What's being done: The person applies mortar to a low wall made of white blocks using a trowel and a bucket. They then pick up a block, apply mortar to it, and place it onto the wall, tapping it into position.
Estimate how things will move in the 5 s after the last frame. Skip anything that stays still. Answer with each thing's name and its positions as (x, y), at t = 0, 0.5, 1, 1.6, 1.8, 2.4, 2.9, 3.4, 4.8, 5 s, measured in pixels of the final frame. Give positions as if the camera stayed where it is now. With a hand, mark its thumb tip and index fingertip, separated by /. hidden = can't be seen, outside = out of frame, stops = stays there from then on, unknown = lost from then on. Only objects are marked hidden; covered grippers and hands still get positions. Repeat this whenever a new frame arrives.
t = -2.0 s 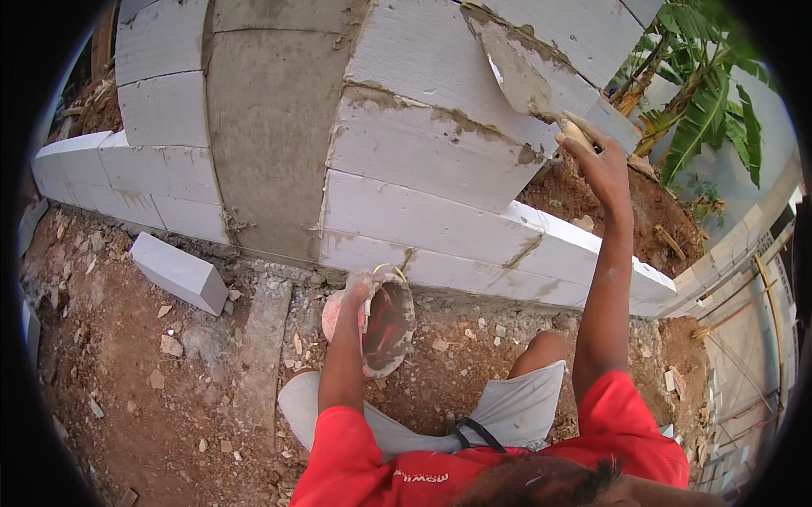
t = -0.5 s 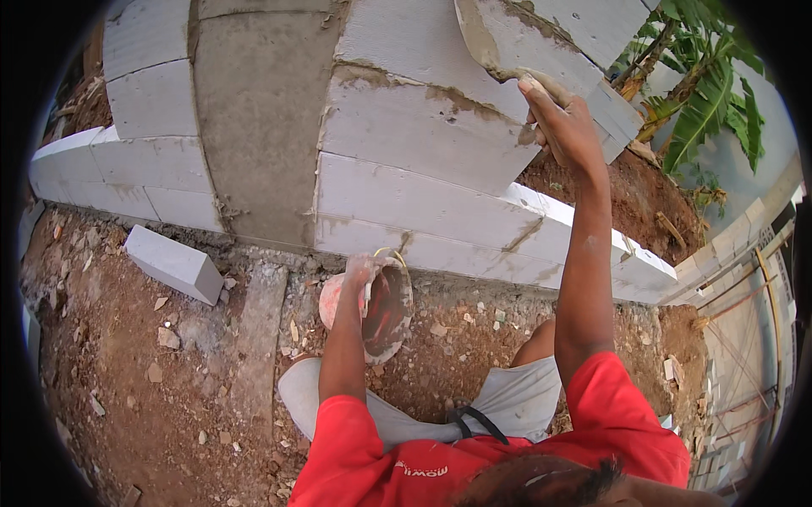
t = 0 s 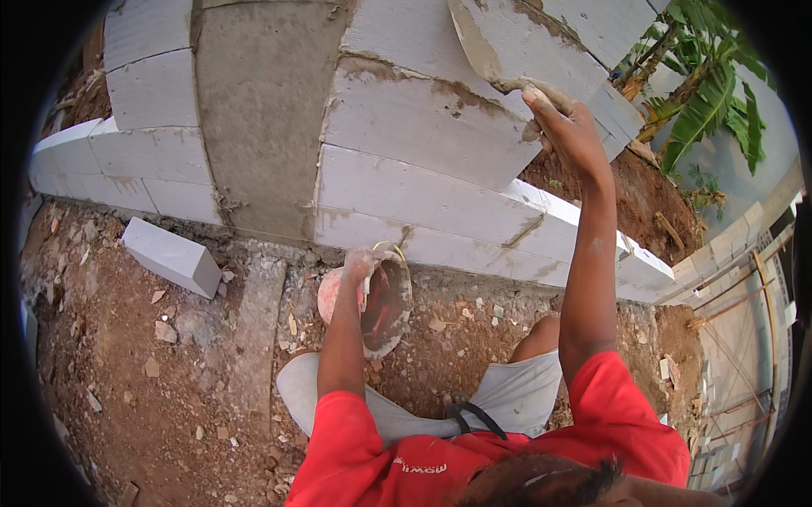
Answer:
metal trowel with wooden handle: (492, 66) (508, 66) (488, 13) (505, 38) (487, 27) (483, 22) (566, 67) (599, 108) (383, 304) (367, 322)
left hand: (376, 252)/(380, 256) (380, 254)/(386, 256) (366, 249)/(368, 250) (388, 262)/(392, 258) (373, 256)/(377, 253) (370, 256)/(373, 253) (367, 251)/(373, 251) (361, 248)/(362, 254) (379, 269)/(380, 275) (374, 272)/(378, 276)
right hand: (527, 96)/(527, 90) (544, 101)/(544, 92) (510, 57)/(525, 38) (525, 78)/(537, 68) (508, 68)/(520, 56) (506, 61)/(522, 40) (582, 110)/(591, 96) (615, 148)/(614, 140) (395, 315)/(398, 317) (381, 325)/(378, 321)

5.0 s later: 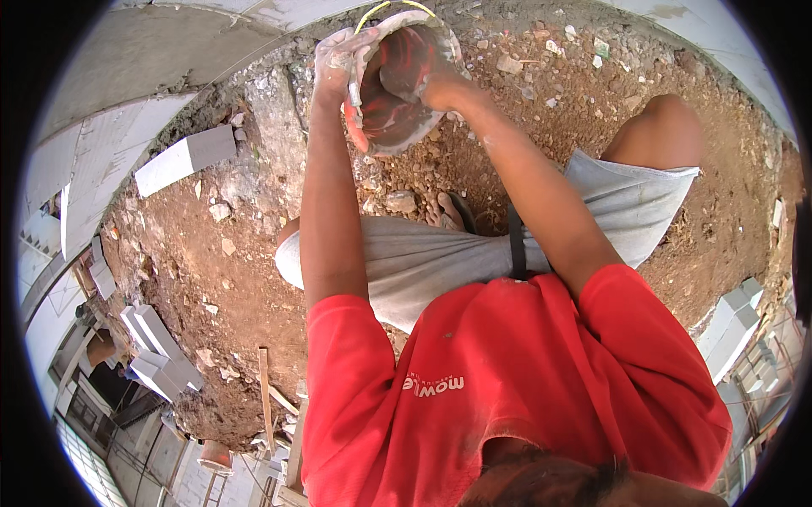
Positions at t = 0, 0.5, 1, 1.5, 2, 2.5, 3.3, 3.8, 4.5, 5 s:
metal trowel with wooden handle: (406, 82) (387, 110) (367, 119) (370, 106) (346, 111) (382, 116) (408, 93) (391, 117) (442, 59) hidden
mortar-stained orange bucket: (401, 84) (385, 93) (366, 99) (364, 96) (362, 92) (378, 97) (392, 89) (388, 95) (376, 84) (394, 70)
left hand: (365, 33)/(376, 33) (338, 61)/(341, 55) (295, 79)/(303, 68) (295, 70)/(303, 61) (297, 66)/(308, 58) (326, 60)/(330, 52) (363, 44)/(353, 52) (348, 58)/(345, 56) (322, 40)/(308, 56) (373, 12)/(361, 20)
right hand: (424, 82)/(423, 76) (392, 103)/(402, 102) (384, 114)/(394, 131) (395, 105)/(387, 115) (369, 127)/(372, 111) (416, 107)/(410, 100) (428, 93)/(431, 100) (404, 122)/(411, 118) (493, 81)/(483, 90) unknown

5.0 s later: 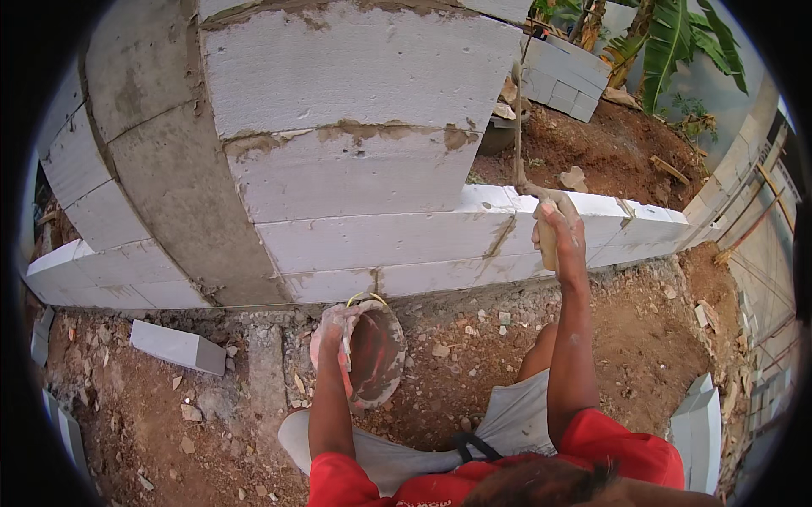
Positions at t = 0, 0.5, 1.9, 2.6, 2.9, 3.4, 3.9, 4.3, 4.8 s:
metal trowel with wooden handle: (519, 165) (521, 81) (517, 77) (510, 92) (530, 95) (495, 69) (532, 94) (484, 70) (471, 91)
right hand: (542, 207)/(537, 197) (536, 128)/(549, 118) (542, 122)/(547, 119) (538, 118)/(530, 132) (559, 118)/(554, 142) (524, 102)/(536, 105) (552, 133)/(563, 138) (505, 98)/(498, 122) (505, 109)/(502, 138)

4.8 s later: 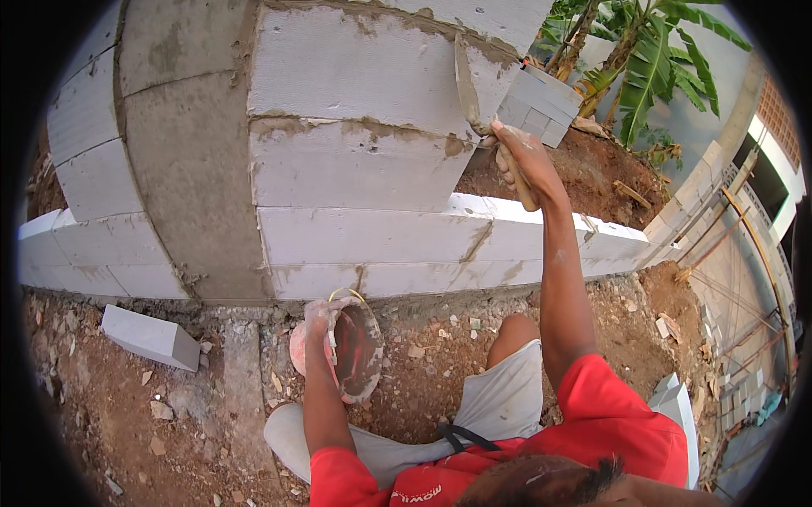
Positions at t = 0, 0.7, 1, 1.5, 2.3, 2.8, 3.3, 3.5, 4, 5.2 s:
metal trowel with wooden handle: (472, 104) (505, 113) (529, 117) (509, 158) (473, 174) (467, 154) (439, 149) (395, 163) (381, 141) (404, 228)
left hand: (333, 299)/(339, 302) (327, 303)/(334, 303) (327, 304)/(335, 304) (329, 305)/(327, 311) (321, 308)/(313, 314) (324, 305)/(319, 311) (326, 304)/(324, 315) (319, 303)/(322, 313) (319, 305)/(327, 307) (326, 303)/(320, 315)
right hand: (499, 120)/(492, 145) (509, 144)/(513, 158) (536, 141)/(532, 161) (521, 198)/(507, 202) (481, 210)/(485, 199) (457, 199)/(459, 188) (425, 198)/(430, 193) (403, 206)/(410, 192) (373, 188)/(382, 179) (394, 274)/(394, 266)

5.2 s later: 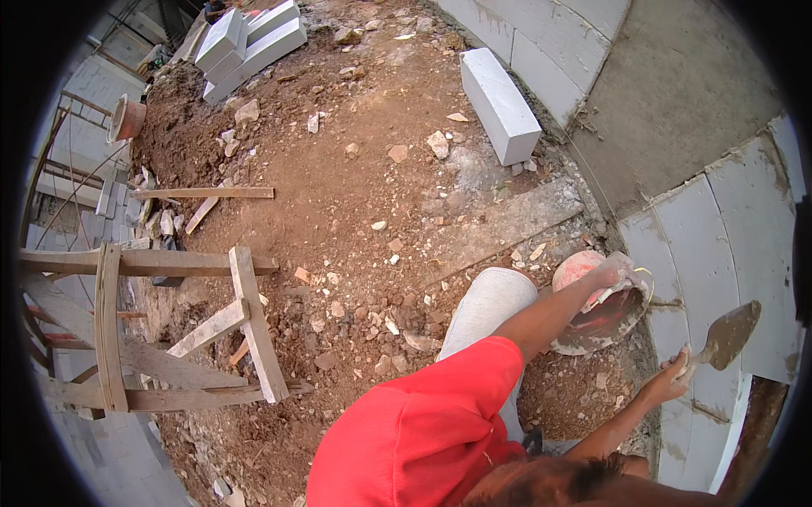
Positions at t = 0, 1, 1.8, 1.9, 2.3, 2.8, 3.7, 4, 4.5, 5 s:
metal trowel with wooden handle: (723, 343) (639, 378) (655, 383) (654, 385) (657, 387) (650, 397) (641, 400) (637, 399) (637, 392) (630, 387)
mortar-stained orange bucket: (596, 304) (594, 319) (626, 333) (620, 338) (621, 337) (615, 333) (602, 318) (600, 316) (595, 306) (588, 300)
left hand: (636, 283)/(624, 281) (625, 279)/(612, 269) (660, 302)/(653, 289) (654, 306)/(645, 291) (650, 299)/(637, 286) (639, 277)/(629, 266) (609, 267)/(598, 254) (608, 264)/(594, 255) (609, 259)/(592, 252) (595, 249)/(584, 229)
right hand: (685, 350)/(689, 346) (615, 396)/(614, 396) (632, 381)/(626, 382) (632, 382)/(626, 383) (634, 381)/(631, 383) (630, 382)/(629, 384) (621, 388)/(617, 388) (619, 388)/(614, 389) (621, 385)/(613, 385) (613, 376)/(606, 379)

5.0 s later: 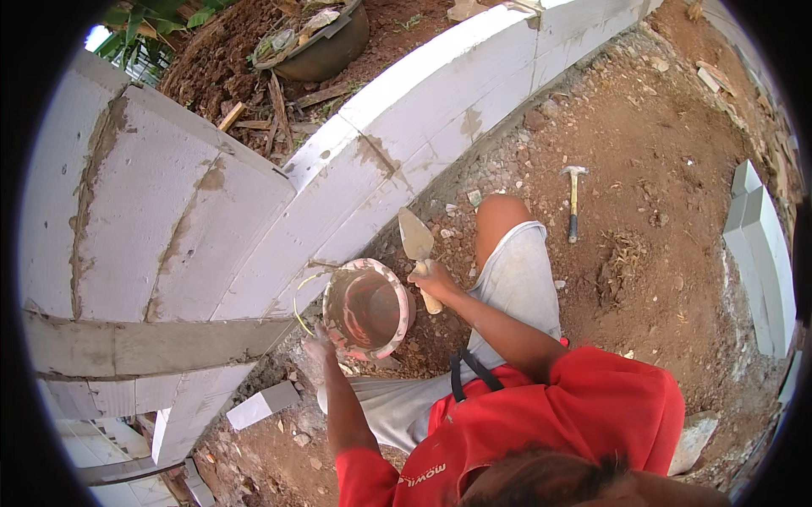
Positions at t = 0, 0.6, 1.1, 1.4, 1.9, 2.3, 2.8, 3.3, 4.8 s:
metal trowel with wooden handle: (416, 245) (440, 264) (437, 218) (264, 59) (142, 49) (104, 190) (49, 343) hidden (144, 490)
mortar-stained orange bucket: (368, 308) (378, 306) (304, 368) (247, 398) (146, 379) (182, 462) (139, 489) outside (161, 506)
left hand: (321, 328)/(312, 338) (335, 317)/(341, 321) (309, 349)/(312, 343) (203, 366)/(226, 351) (113, 423)/(166, 371) (169, 489)/(193, 449) (143, 492)/(148, 467) outside unknown
right hand: (407, 280)/(417, 278) (439, 298)/(450, 295) (431, 290)/(443, 294) (230, 188)/(280, 191) (105, 120)/(186, 103) (119, 291)/(149, 272) (76, 415)/(77, 397) unknown

